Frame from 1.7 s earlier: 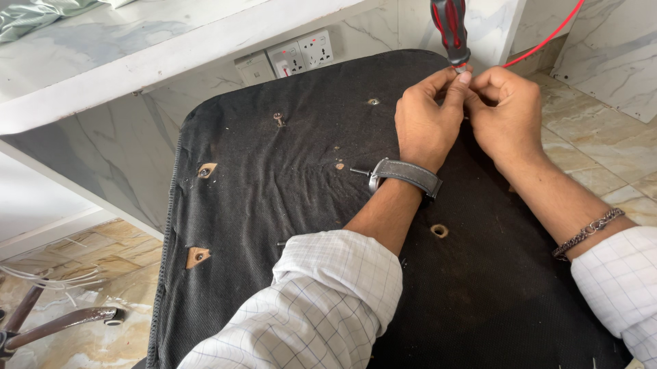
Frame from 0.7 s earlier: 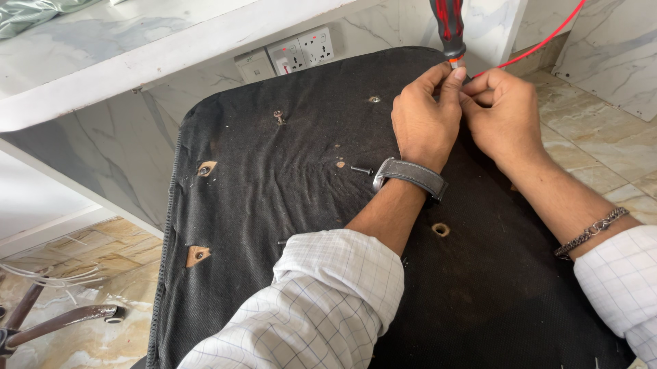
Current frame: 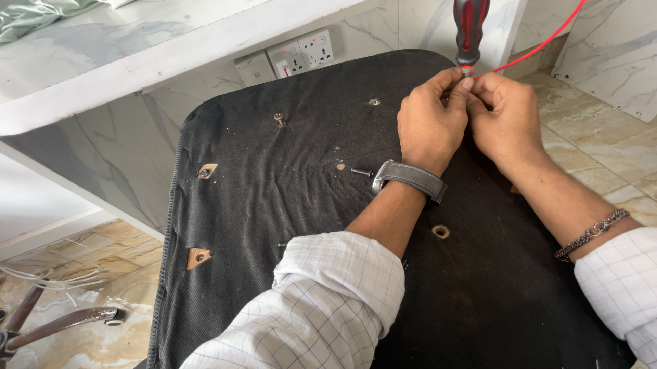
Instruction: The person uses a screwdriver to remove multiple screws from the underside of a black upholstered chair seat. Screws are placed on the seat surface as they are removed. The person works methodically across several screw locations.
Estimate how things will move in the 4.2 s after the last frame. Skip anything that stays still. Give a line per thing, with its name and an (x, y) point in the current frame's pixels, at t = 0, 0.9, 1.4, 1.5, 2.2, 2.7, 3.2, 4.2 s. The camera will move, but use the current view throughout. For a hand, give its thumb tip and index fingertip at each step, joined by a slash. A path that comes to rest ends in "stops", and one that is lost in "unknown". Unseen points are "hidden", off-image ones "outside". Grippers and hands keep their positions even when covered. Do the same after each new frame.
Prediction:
red and black screwdriver: (468, 52) (453, 54) (459, 50) (443, 52) (468, 58) (483, 42) (476, 37) (481, 40)
left hand: (471, 80)/(463, 74) (466, 76)/(456, 80) (464, 77)/(466, 65) (457, 80)/(461, 72) (485, 75)/(474, 73) (465, 115)/(459, 95) (463, 122)/(467, 101) (463, 144)/(451, 117)
right hand: (464, 93)/(463, 99) (461, 90)/(470, 94) (461, 90)/(463, 99) (457, 93)/(458, 99) (467, 93)/(471, 97) (470, 82)/(479, 90) (477, 78)/(486, 87) (468, 81)/(462, 103)

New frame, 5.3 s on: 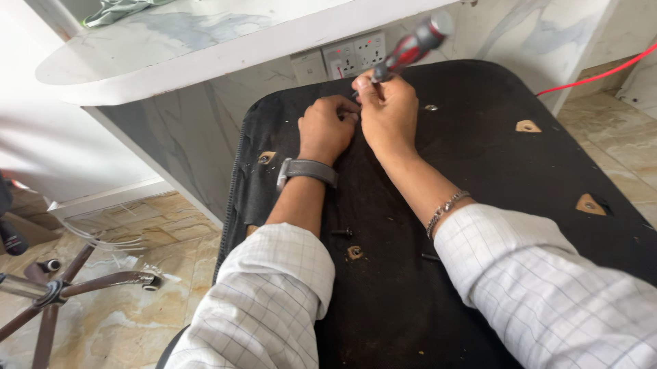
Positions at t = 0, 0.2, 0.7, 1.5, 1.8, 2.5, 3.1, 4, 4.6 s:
red and black screwdriver: (390, 67) (393, 75) (366, 84) (350, 58) (344, 66) (340, 60) (332, 57) (344, 57) (345, 53)
dark metal screw: (351, 111) (335, 114) (331, 117) hidden hidden hidden hidden hidden hidden
left hand: (353, 116)/(353, 108) (342, 122)/(336, 109) (337, 118)/(335, 110) (343, 109)/(341, 106) stops
right hand: (359, 75)/(355, 81) (367, 79)/(361, 83) (340, 90)/(336, 96) (329, 83)/(338, 84) (330, 87)/(341, 94) (332, 85)/(338, 92) (329, 86)/(332, 91) (334, 86)/(334, 86) (334, 86)/(330, 93)

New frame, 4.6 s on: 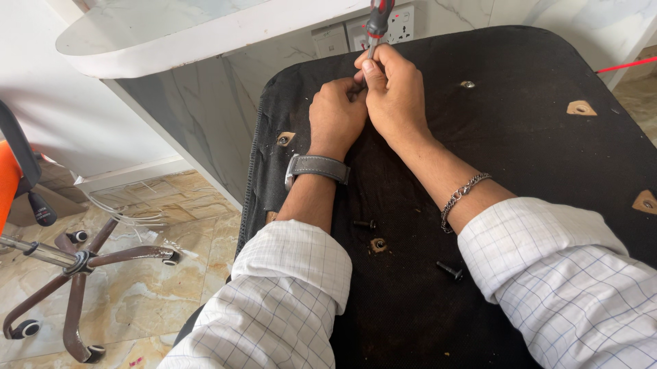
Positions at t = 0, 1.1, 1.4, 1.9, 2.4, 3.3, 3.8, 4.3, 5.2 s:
red and black screwdriver: (377, 25) (364, 33) (376, 29) (374, 36) (370, 28) (366, 44) (383, 44) (381, 40) (381, 31)
right hand: (362, 62)/(358, 69) (356, 66)/(366, 69) (363, 66)/(363, 74) (360, 69)/(363, 73) (362, 67)/(364, 67) (355, 71)/(370, 68) (365, 69)/(362, 72) (362, 64)/(366, 56) (368, 58)/(375, 58)

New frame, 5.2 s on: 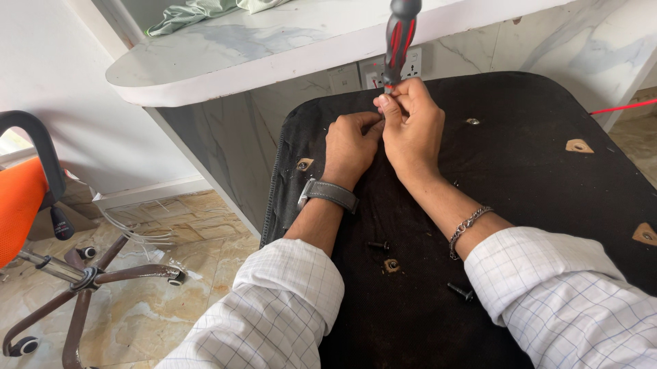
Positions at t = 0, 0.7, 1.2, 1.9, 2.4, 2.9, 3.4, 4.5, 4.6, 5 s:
red and black screwdriver: (393, 72) (384, 78) (379, 79) (404, 78) (395, 76) (393, 71) (382, 71) (399, 93) (399, 86) (405, 85)
right hand: (381, 95)/(387, 95) (373, 98)/(382, 104) (372, 101)/(380, 104) (380, 101)/(385, 102) (379, 101)/(388, 104) (372, 77)/(380, 79) (376, 79)/(390, 44) (377, 101)/(406, 78) (385, 100)/(414, 65) (389, 102)/(414, 81)

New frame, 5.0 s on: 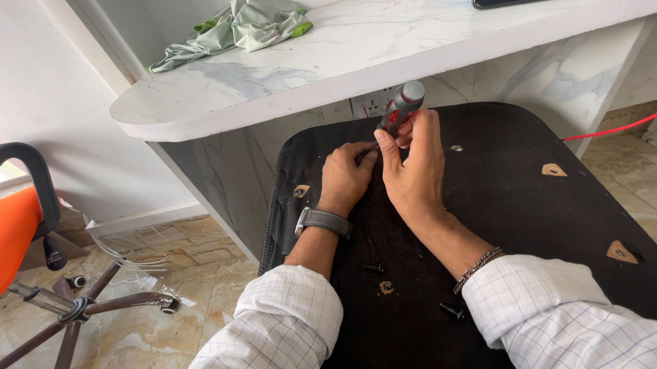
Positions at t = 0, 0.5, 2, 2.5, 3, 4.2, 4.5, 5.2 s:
red and black screwdriver: (391, 120) (389, 119) (378, 121) (393, 128) (393, 134) (330, 147) (309, 156) (298, 170)
left hand: (375, 153)/(373, 147) (378, 151)/(374, 146) (372, 149)/(370, 145) (376, 150)/(372, 147) (373, 156)/(368, 149) (298, 199)/(286, 188) (298, 195)/(294, 190) (301, 184)/(294, 184)
right hand: (377, 135)/(399, 116) (384, 132)/(405, 101) (363, 126)/(385, 101) (371, 133)/(403, 107) (376, 140)/(399, 108) (314, 151)/(326, 131) (290, 162)/(311, 137) (272, 175)/(295, 166)

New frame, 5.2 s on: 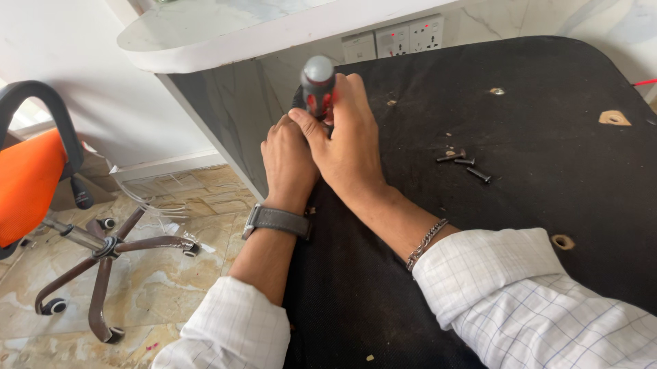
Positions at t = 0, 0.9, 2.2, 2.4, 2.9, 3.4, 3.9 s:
red and black screwdriver: (317, 104) (328, 90) (319, 90) (326, 97) (326, 91) (320, 89) (320, 96)
left hand: (319, 128)/(311, 129) (320, 123)/(322, 119) (316, 120)/(315, 121) (315, 125)/(313, 127) (317, 122)/(318, 120) (314, 127)/(316, 121) (313, 125)/(314, 125)
right hand: (289, 108)/(314, 100) (307, 97)/(328, 90) (305, 104)/(318, 89) (302, 103)/(322, 97) (314, 105)/(332, 74) (315, 105)/(332, 69) (304, 105)/(325, 75)

